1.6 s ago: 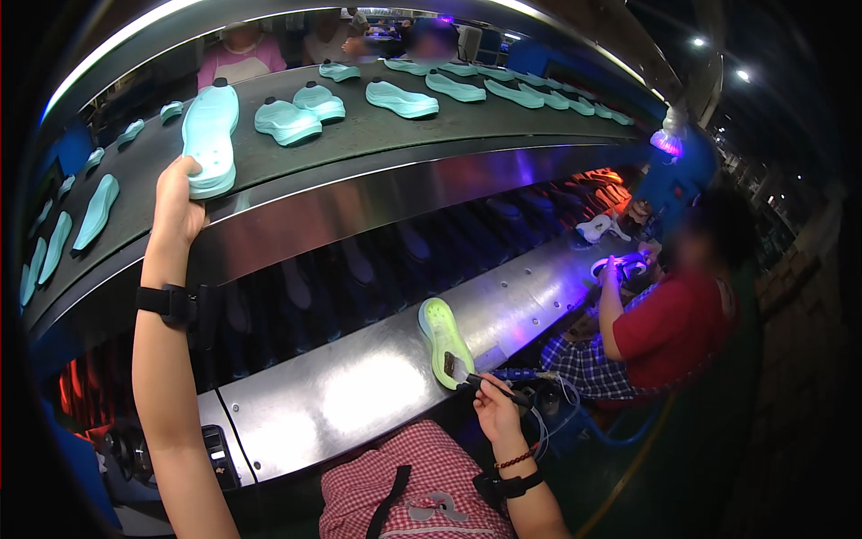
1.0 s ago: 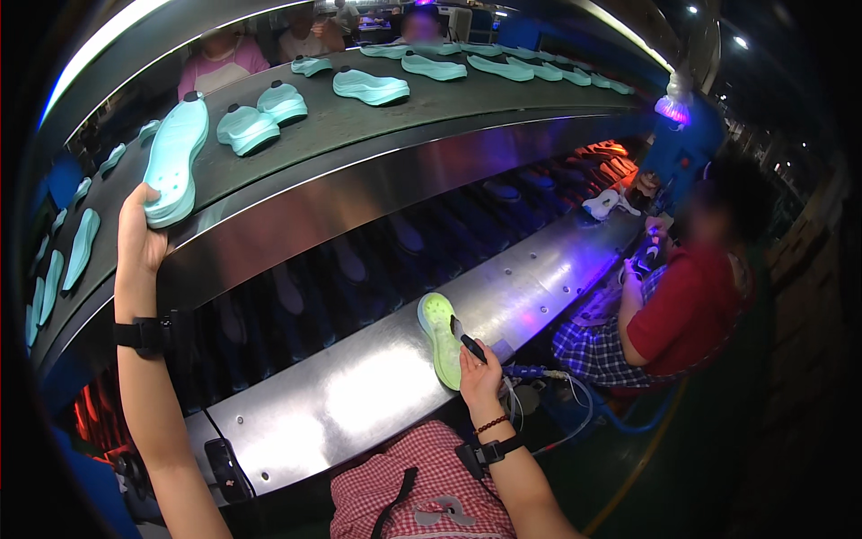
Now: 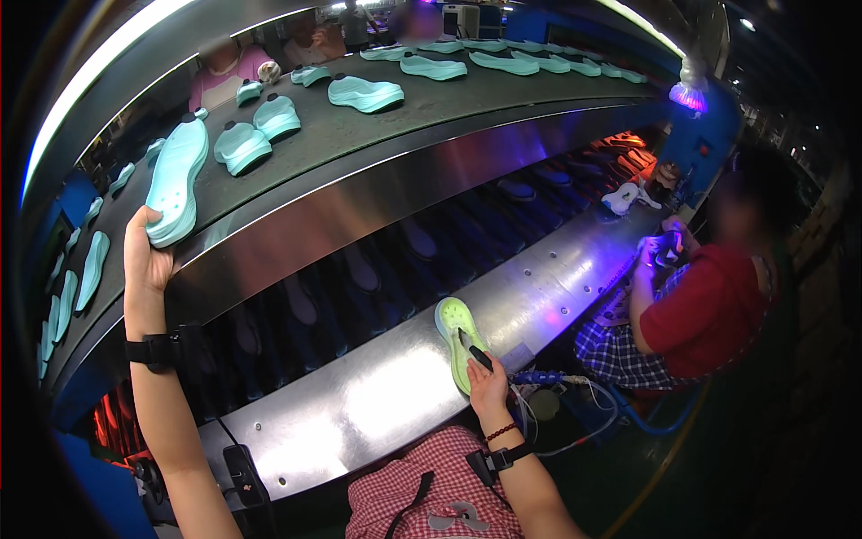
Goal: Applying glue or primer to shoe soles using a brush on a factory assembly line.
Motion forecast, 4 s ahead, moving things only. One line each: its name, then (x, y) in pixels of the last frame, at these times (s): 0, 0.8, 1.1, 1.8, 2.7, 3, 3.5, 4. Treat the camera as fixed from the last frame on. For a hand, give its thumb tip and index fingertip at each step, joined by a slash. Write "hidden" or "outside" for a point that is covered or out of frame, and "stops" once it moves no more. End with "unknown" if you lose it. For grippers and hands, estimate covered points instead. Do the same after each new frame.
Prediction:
black-handled glue brush: (478, 354) (481, 354) (483, 354) (484, 353) (470, 378) stops
right hand: (496, 356)/(484, 351) (499, 360)/(475, 362) (500, 360)/(476, 362) (499, 357)/(476, 360) (449, 418)/(442, 431) (453, 468)/(461, 471) (456, 472)/(461, 474) (471, 469)/(475, 473)

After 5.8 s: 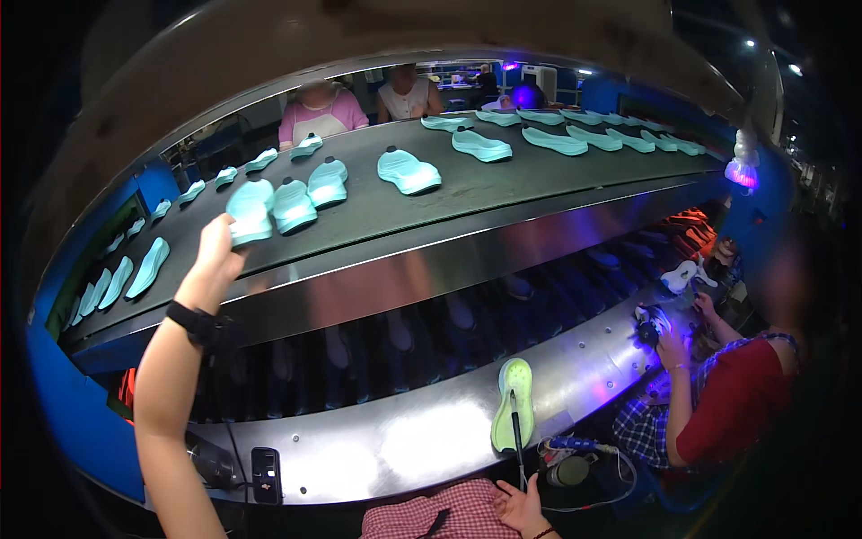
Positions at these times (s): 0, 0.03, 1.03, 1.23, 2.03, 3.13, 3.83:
light blue shoe sole: (250, 212) (245, 207) (255, 220) (243, 220) (399, 175) (389, 475) (419, 469)
black-handled glue brush: (517, 431) (517, 431) (517, 431) (517, 431) (517, 431) (552, 397) (459, 474)
light blue shoe sole: (292, 205) (292, 205) (292, 205) (292, 205) (450, 163) (410, 174) (410, 174)
light blue shoe sole: (327, 182) (327, 182) (327, 182) (327, 182) (479, 159) (450, 169) (450, 169)
light blue shoe sole: (408, 171) (408, 171) (408, 171) (408, 171) (521, 165) (493, 173) (493, 173)
left hand: (236, 218)/(242, 212) (229, 215)/(234, 209) (290, 218)/(264, 211) (274, 215)/(253, 207) (405, 190)/(396, 178) (340, 457)/(395, 453) (381, 451)/(424, 447)
right hand: (533, 475)/(499, 484) (531, 475)/(498, 483) (529, 477)/(497, 482) (529, 477)/(498, 481) (535, 473)/(520, 474) (542, 398)/(544, 392) (457, 481)/(449, 468)

